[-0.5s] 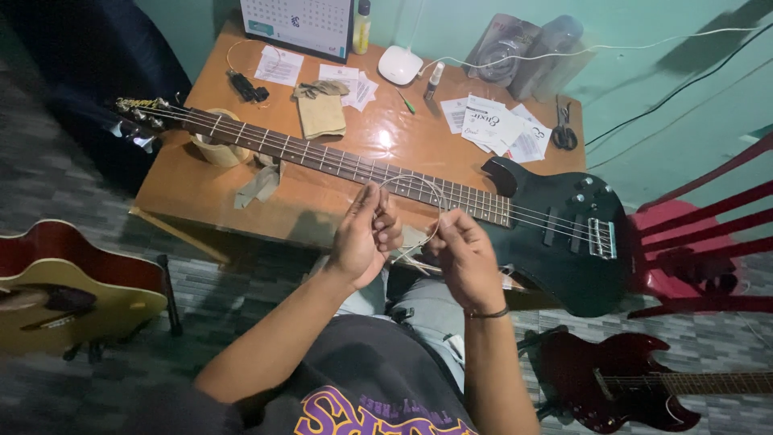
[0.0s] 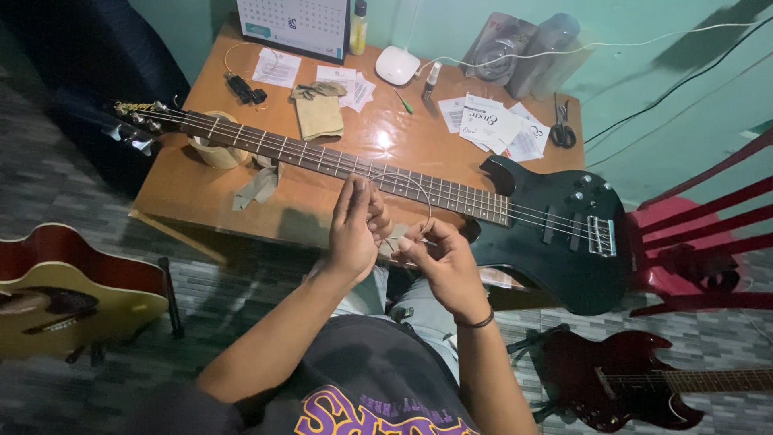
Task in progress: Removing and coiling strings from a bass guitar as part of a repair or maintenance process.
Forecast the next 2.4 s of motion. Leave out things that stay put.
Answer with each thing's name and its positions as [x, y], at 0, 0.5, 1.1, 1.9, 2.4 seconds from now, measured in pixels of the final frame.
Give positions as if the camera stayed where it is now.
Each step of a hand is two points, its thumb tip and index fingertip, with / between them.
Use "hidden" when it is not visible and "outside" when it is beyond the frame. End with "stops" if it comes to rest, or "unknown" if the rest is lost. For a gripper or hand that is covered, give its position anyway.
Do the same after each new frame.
loose metal bass string: [413, 180] [419, 172] [424, 185] [420, 203] [408, 197]
left hand: [361, 179]/[369, 201] [373, 182]/[382, 182] [389, 203]/[390, 205] [376, 202]/[375, 208] [358, 182]/[356, 196]
right hand: [398, 239]/[401, 235] [445, 214]/[436, 217] [468, 207]/[457, 205] [466, 205]/[468, 205] [456, 229]/[450, 232]

